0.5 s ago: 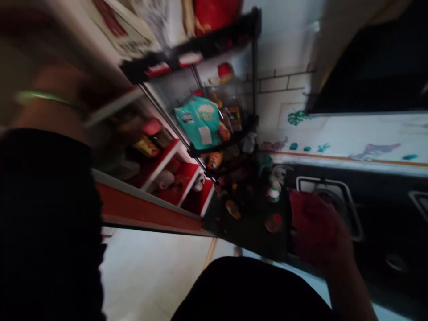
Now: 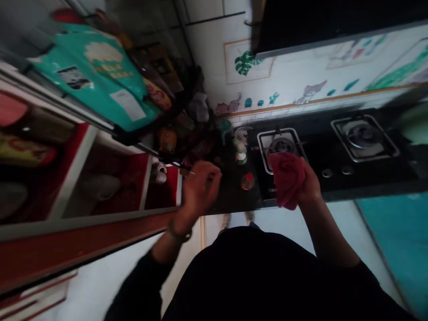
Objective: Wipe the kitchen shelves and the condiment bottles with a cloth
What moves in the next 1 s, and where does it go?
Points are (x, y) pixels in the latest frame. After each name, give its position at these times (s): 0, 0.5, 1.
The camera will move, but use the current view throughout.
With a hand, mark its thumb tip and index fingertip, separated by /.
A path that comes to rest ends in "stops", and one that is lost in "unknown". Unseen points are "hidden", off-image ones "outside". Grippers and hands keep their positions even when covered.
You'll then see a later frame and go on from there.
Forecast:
pinkish-red cloth: (286, 178) (262, 231) (254, 245)
left hand: (221, 177)/(217, 169) (252, 189)/(248, 174) (248, 186)/(248, 176)
right hand: (298, 158)/(289, 157) (278, 216)/(266, 213) (266, 232)/(257, 227)

